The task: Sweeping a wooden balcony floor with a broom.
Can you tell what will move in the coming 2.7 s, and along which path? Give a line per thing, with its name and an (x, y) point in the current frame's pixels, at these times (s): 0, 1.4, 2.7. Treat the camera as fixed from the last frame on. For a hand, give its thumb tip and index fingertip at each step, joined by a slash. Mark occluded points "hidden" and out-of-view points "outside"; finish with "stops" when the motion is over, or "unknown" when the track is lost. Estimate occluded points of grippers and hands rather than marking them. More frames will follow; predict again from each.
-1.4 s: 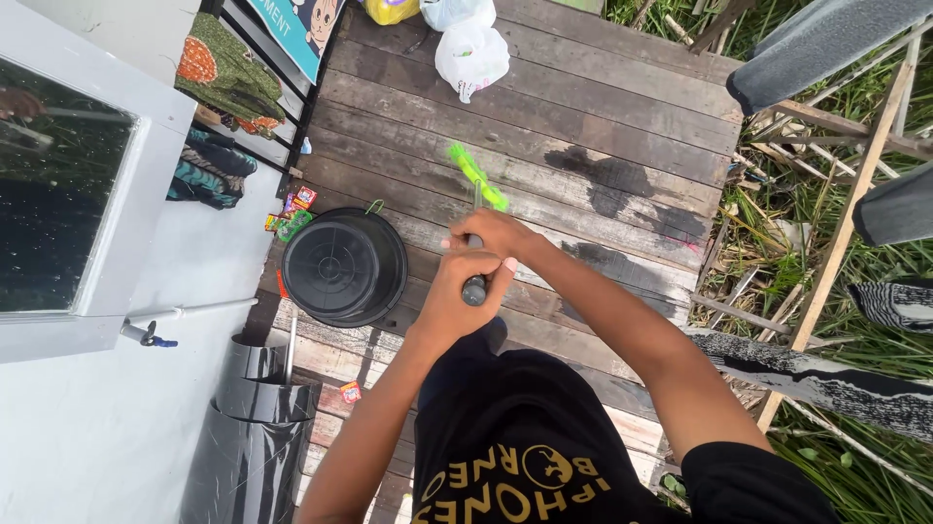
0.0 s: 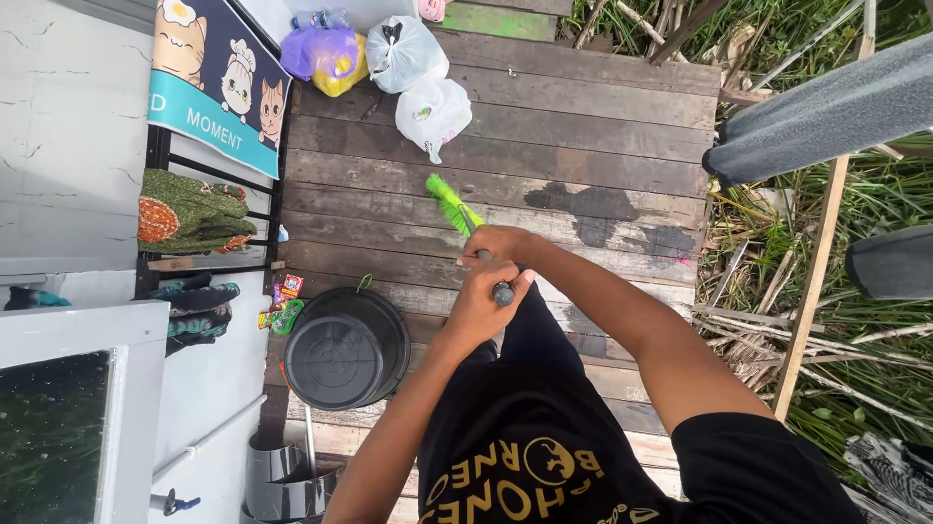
green-bristled broom with grey handle: (468, 223) (677, 24) outside
left hand: (531, 273)/(507, 287) (612, 12)/(607, 42) outside
right hand: (460, 268)/(485, 260) (580, 63)/(594, 74) outside

